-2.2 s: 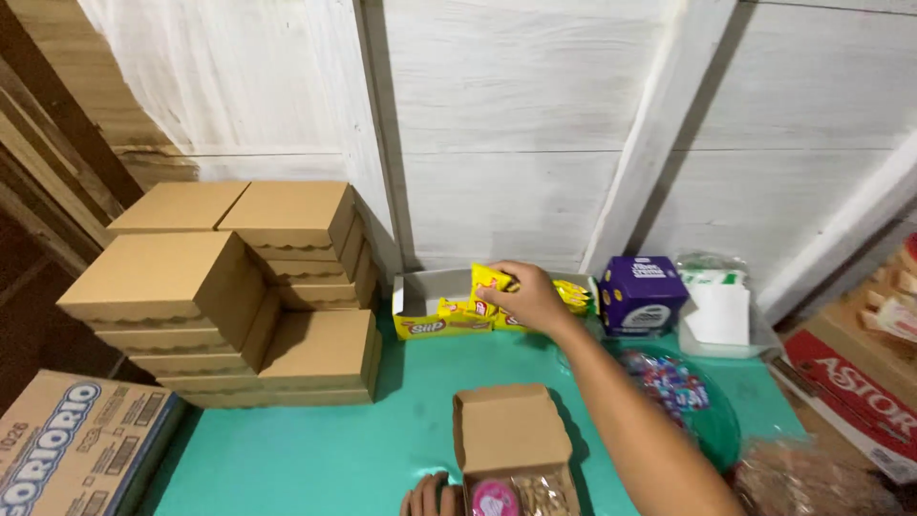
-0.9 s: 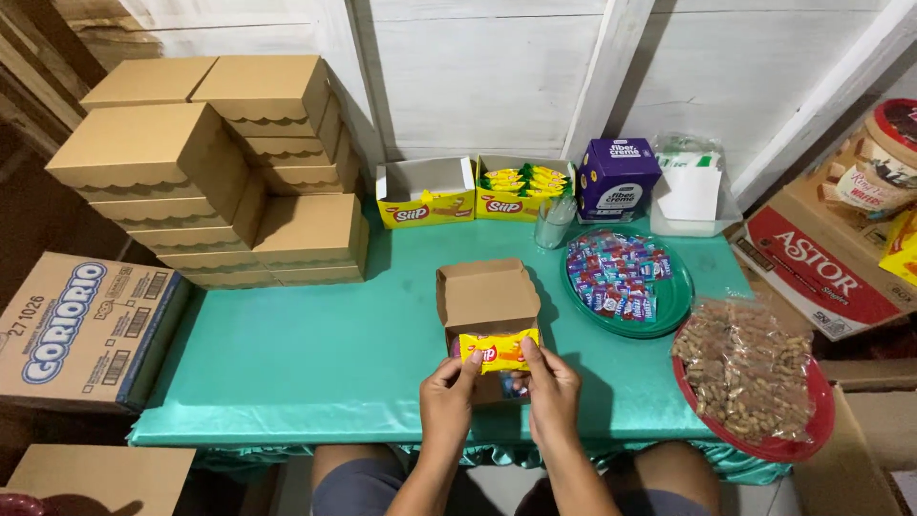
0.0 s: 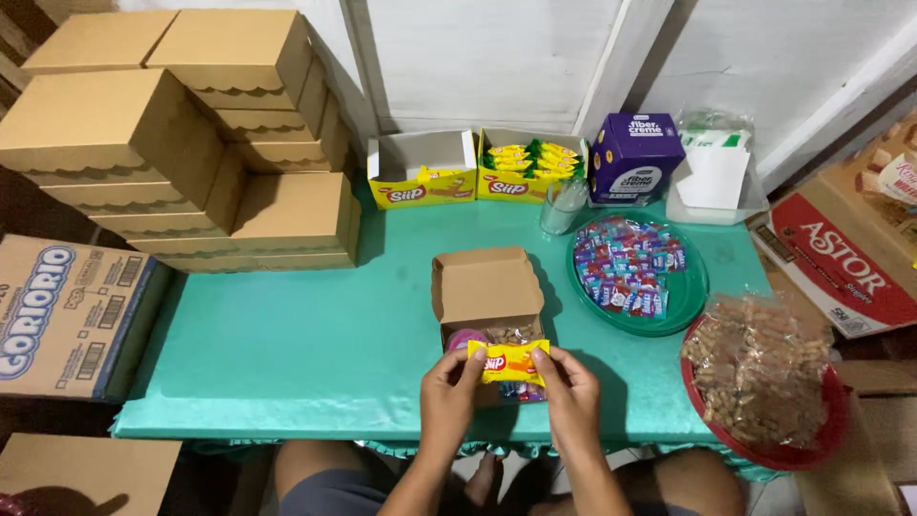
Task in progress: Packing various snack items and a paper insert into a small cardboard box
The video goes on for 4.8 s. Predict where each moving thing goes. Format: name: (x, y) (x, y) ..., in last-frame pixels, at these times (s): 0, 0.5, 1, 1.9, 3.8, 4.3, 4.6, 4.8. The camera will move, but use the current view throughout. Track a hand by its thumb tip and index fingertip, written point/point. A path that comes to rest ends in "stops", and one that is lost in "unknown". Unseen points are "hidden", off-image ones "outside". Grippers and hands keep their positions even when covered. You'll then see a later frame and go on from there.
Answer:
yellow Siip snack packet: (507, 363) (519, 377) (485, 385) (480, 385) hidden hidden hidden (494, 371)
white paper napkin: (714, 175) (714, 175) (714, 175) (714, 175) (714, 170) (728, 165) (759, 163) (739, 181)
left hand: (482, 354)/(487, 356) (428, 345)/(435, 338) (444, 348)/(440, 343) (431, 360)/(434, 339) unknown
right hand: (535, 354)/(533, 348) (537, 367)/(535, 348) (500, 383)/(492, 360) (489, 385)/(484, 380) (734, 167)/(734, 157) (751, 151)/(752, 145) (759, 142)/(762, 128) (738, 159)/(739, 153)

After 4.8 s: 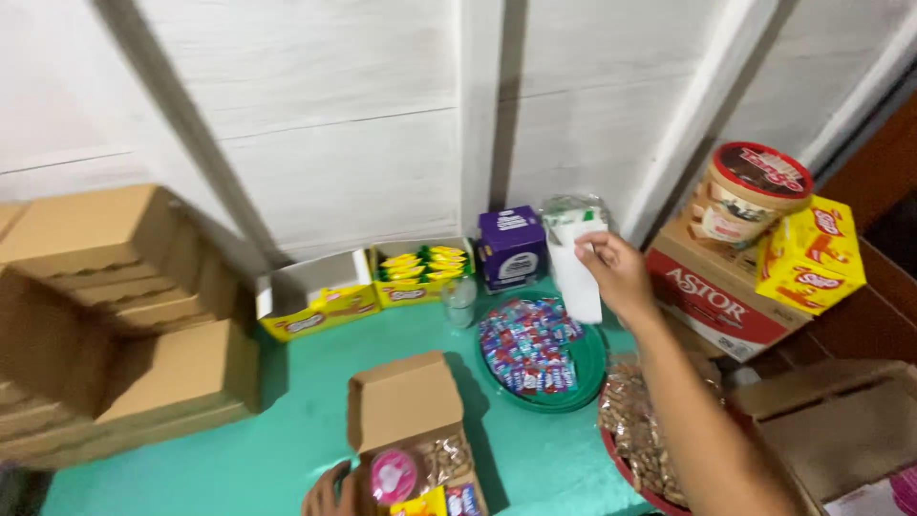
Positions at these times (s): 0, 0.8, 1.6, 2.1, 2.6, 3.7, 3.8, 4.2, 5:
white paper napkin: (576, 275) (435, 494) (419, 504) outside outside outside outside outside (409, 514)
left hand: (363, 476)/(365, 463) (406, 492)/(426, 471) (386, 499)/(403, 482) (379, 495)/(399, 475) (370, 492)/(392, 471) (388, 510)/(388, 483) (388, 508)/(388, 485) (401, 515)/(393, 482) outside/(392, 490)
right hand: (579, 251)/(578, 245) (464, 422)/(463, 412) (458, 474)/(459, 456) outside outside outside outside outside (447, 460)/(452, 458)

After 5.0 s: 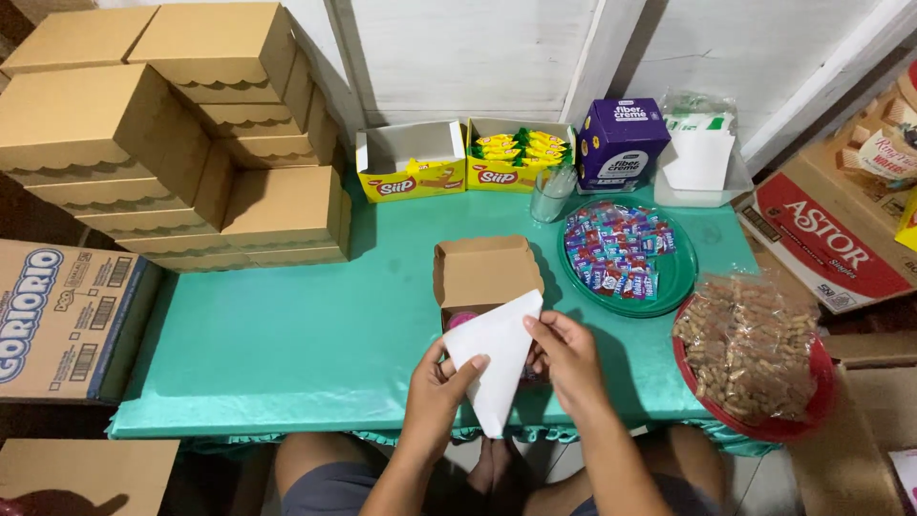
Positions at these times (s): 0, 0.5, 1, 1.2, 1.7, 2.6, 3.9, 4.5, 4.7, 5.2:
white paper napkin: (494, 353) (492, 354) (497, 354) (485, 363) (483, 359) (479, 360) (475, 350) (483, 352) (487, 356) (496, 361)
left hand: (482, 359)/(475, 334) (471, 348)/(480, 349) (477, 349)/(487, 349) (478, 350)/(489, 348) (473, 360)/(488, 354) (466, 345)/(477, 342) (493, 357)/(476, 329) (486, 350)/(488, 354) (492, 356)/(495, 352) (500, 364)/(508, 357)
right hand: (526, 323)/(529, 323) (513, 357)/(512, 356) (517, 370)/(534, 354) (522, 369)/(517, 362) (507, 374)/(500, 355) (520, 368)/(516, 348) (510, 365)/(510, 370) (516, 375)/(512, 366) (514, 366)/(518, 357) (510, 356)/(520, 353)

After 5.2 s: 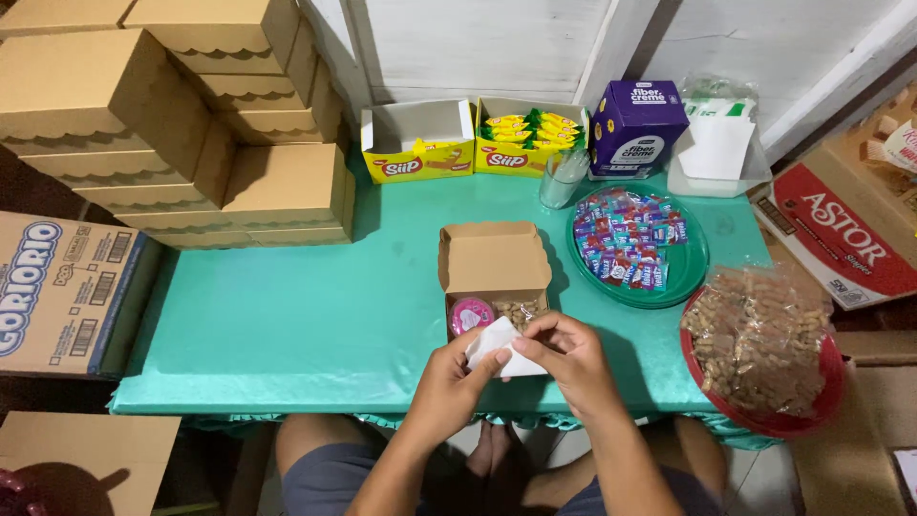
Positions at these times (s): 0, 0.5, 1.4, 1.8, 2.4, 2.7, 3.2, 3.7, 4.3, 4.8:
white paper napkin: (502, 348) (501, 346) (496, 331) (498, 331) (511, 306) (506, 306) (495, 311) stops
left hand: (506, 351)/(514, 345) (501, 349)/(497, 321) (482, 330)/(487, 325) (475, 333)/(482, 320) (453, 330)/(444, 314) stops
right hand: (516, 344)/(526, 341) (516, 328)/(515, 322) (520, 331)/(518, 336) (519, 335)/(521, 329) (525, 313)/(529, 300) (520, 309)/(518, 300) (503, 307)/(498, 298) (498, 313)/(499, 300) stops

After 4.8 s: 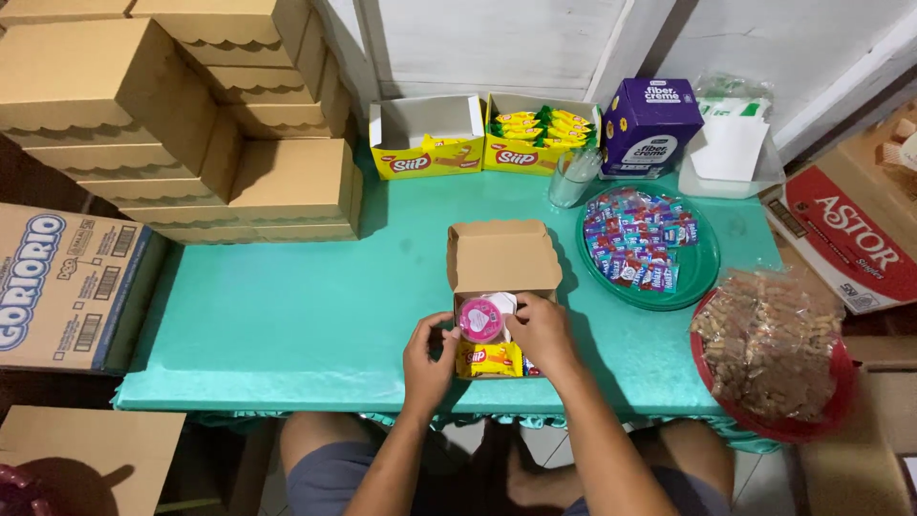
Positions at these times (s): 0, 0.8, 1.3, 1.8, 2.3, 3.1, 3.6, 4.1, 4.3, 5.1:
small brown cardboard snack box: (504, 298) (508, 293) (514, 300) (515, 329) (513, 335) (509, 334) (512, 333) (524, 341) (526, 335) (340, 190)
left hand: (454, 328)/(451, 316) (459, 230)/(447, 232) (446, 278)/(452, 244) (454, 341)/(460, 314) (439, 363)/(443, 352) (456, 368)/(454, 356) (466, 354)/(456, 348) (473, 370)/(462, 340) (433, 358)/(454, 332) (466, 342)/(461, 349)
right hand: (503, 318)/(508, 301) (543, 239)/(549, 243) (566, 286)/(573, 260) (574, 347)/(563, 300) (582, 365)/(582, 339) (564, 366)/(561, 348) (569, 355)/(564, 350) (568, 369)/(576, 336) (572, 368)/(574, 336) (398, 222)/(410, 202)

